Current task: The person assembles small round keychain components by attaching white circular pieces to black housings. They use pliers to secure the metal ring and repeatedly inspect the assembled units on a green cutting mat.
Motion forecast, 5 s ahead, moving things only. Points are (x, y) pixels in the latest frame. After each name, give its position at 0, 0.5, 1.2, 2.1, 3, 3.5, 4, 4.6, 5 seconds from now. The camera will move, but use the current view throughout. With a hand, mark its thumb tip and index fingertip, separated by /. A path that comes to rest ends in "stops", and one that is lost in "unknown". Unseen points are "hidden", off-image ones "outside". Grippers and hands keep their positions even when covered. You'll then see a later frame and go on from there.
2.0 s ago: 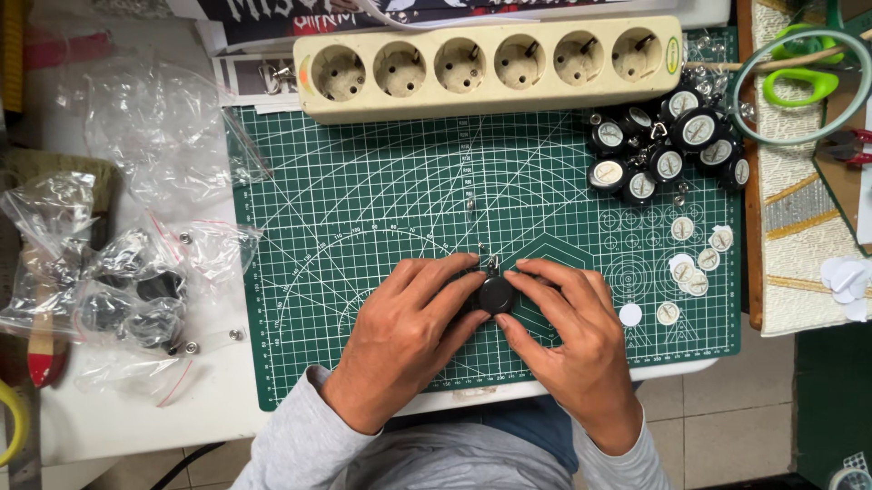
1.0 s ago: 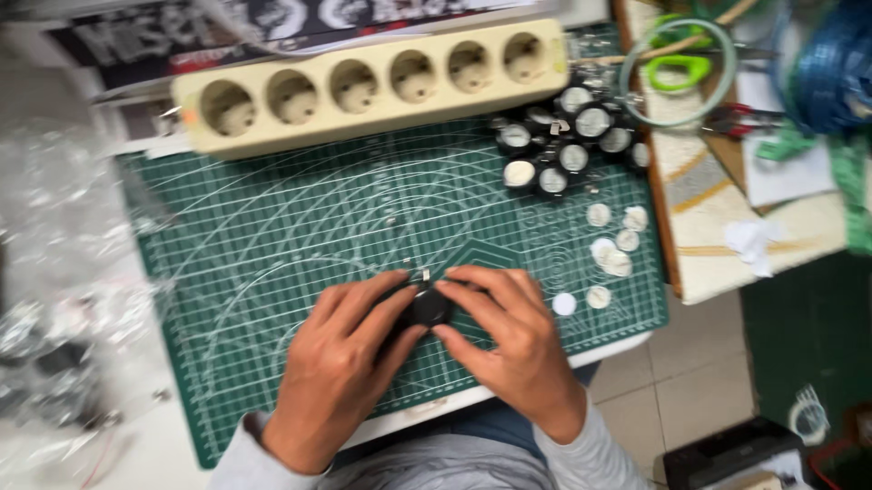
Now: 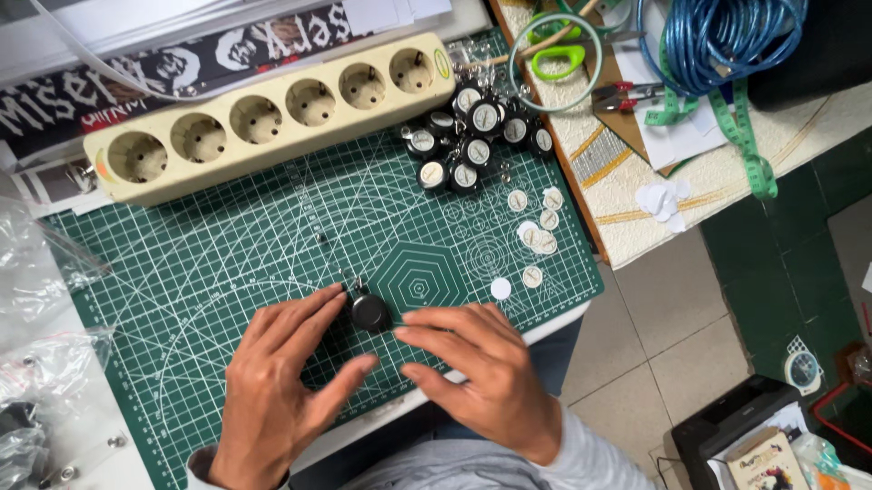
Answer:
round white printed sticker: (518, 200) (518, 200) (518, 200) (513, 201) (518, 197) (504, 297) (441, 387) (443, 403) (448, 405)
left hand: (373, 355)/(338, 297) (352, 329)/(340, 297) (349, 324)/(339, 295) (348, 324)/(338, 294) (347, 342)/(336, 310) (366, 380)/(358, 351) (433, 419)/(435, 397) (437, 438)/(437, 406) (446, 447)/(445, 424)
right hand: (410, 361)/(410, 321) (591, 256)/(593, 232) (557, 254)/(562, 230) (513, 213)/(528, 189) (516, 215)/(538, 198) (510, 329)/(508, 315) (461, 400)/(447, 399) (467, 412)/(458, 414) (469, 411)/(458, 410)

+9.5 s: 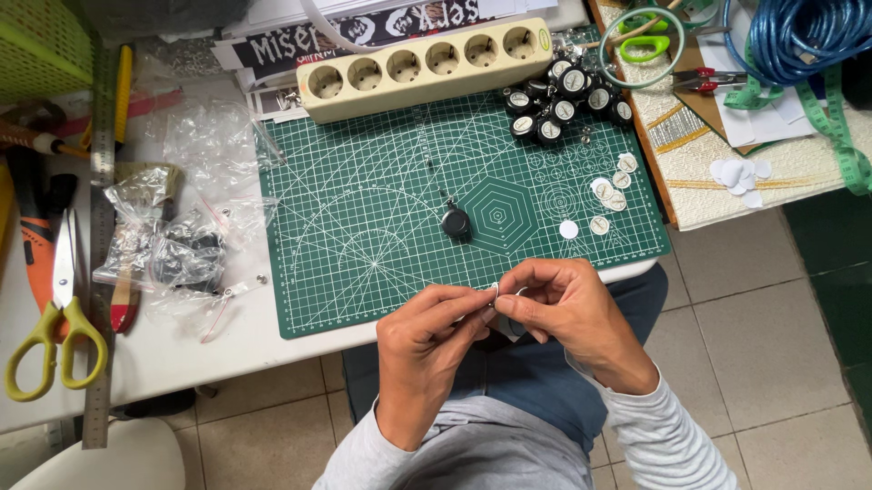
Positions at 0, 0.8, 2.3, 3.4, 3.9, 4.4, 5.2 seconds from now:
round white printed sticker: (492, 293) (489, 290) (499, 301) (472, 315) (456, 351) (461, 355) (417, 362)
white round sticker backing paper: hidden hidden (503, 306) (765, 190) (732, 179) (731, 179) hidden
left hand: (486, 309)/(491, 288) (490, 310)/(489, 289) (490, 312)/(496, 295) (456, 307)/(463, 300) (457, 326)/(496, 331) (471, 329)/(504, 335) (436, 352)/(498, 341)
right hand: (500, 300)/(497, 299) (501, 300)/(496, 301) (506, 310)/(504, 310) (760, 194)/(771, 183) (742, 187)/(746, 177) (739, 189)/(754, 170) (756, 237)/(755, 231)

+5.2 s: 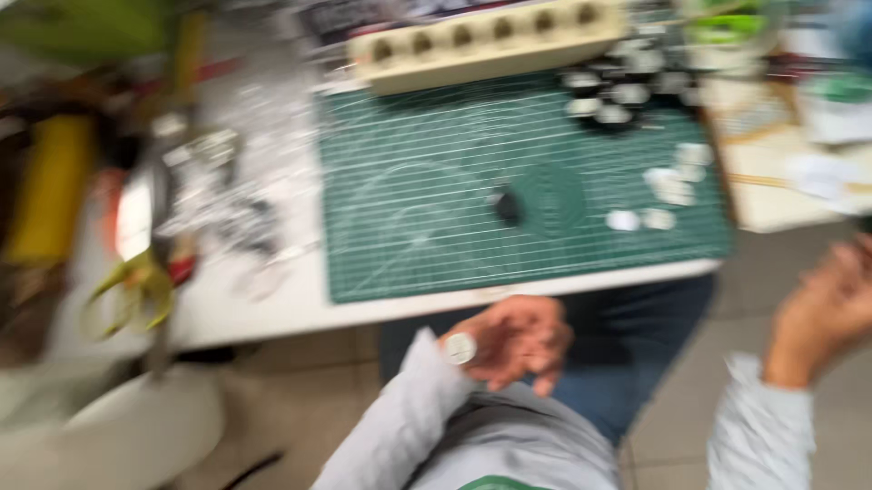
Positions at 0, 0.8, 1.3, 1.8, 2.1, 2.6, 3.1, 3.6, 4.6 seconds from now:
round white printed sticker: (461, 348) (481, 375) (494, 388) (498, 386) (501, 383) (505, 386) (506, 386) (511, 381) (530, 248)
left hand: (482, 340)/(545, 337) (502, 364)/(548, 364) (533, 409)/(563, 368) (538, 372)/(575, 346) (538, 375)/(573, 344) (548, 353)/(570, 350) (549, 354)/(566, 351) (533, 361)/(538, 374) (485, 272)/(470, 242)
right hand: (842, 256)/(841, 249) (589, 418)/(601, 363) (508, 422)/(502, 374) (513, 409)/(505, 374) (518, 410)/(509, 375) (522, 410)/(513, 379) (522, 408)/(517, 383) (529, 398)/(521, 377) (537, 263)/(536, 234)

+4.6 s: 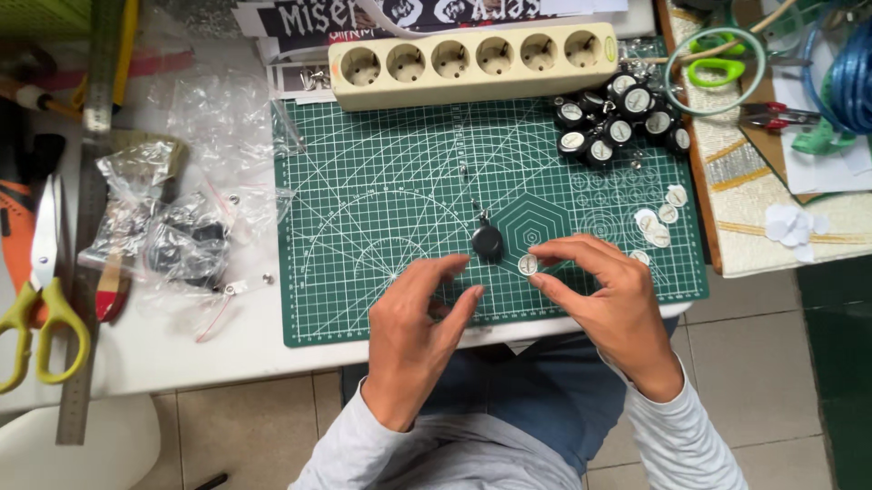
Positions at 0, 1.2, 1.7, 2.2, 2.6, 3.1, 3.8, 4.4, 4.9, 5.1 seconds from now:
round white printed sticker: (527, 264) (491, 252) (490, 251) (488, 255) stops
left hand: (481, 291)/(466, 258) (481, 266)/(468, 233) (483, 264)/(471, 231) (472, 253)/(471, 239) (475, 253)/(470, 242) stops
right hand: (534, 281)/(534, 250) (501, 261)/(499, 237) (501, 261)/(496, 237) (500, 264)/(495, 242) (499, 266)/(494, 244) stops

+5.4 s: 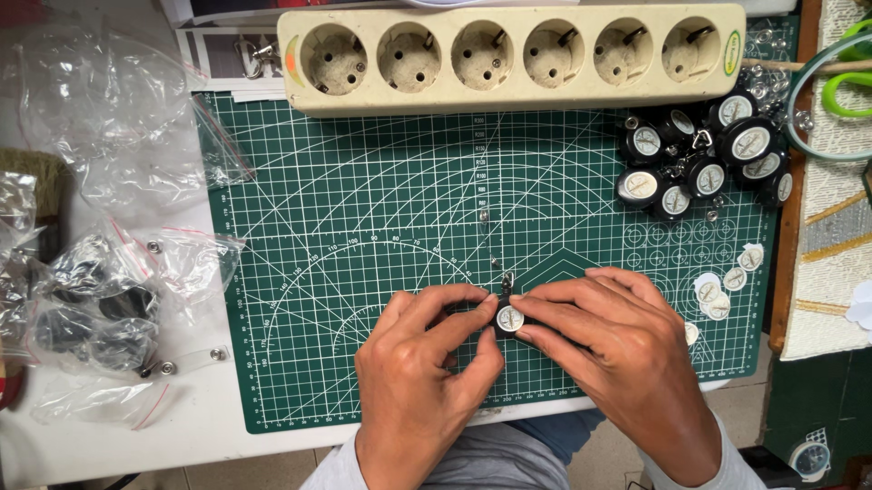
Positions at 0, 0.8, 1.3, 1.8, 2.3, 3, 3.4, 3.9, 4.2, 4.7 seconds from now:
right hand: (526, 332)/(519, 302) (527, 331)/(518, 303) (526, 333)/(520, 307) (525, 335)/(521, 308) (526, 334)/(519, 305) (524, 335)/(519, 306) (526, 336)/(522, 311) (533, 326)/(524, 295) (535, 323)/(526, 298) (531, 329)/(538, 291)

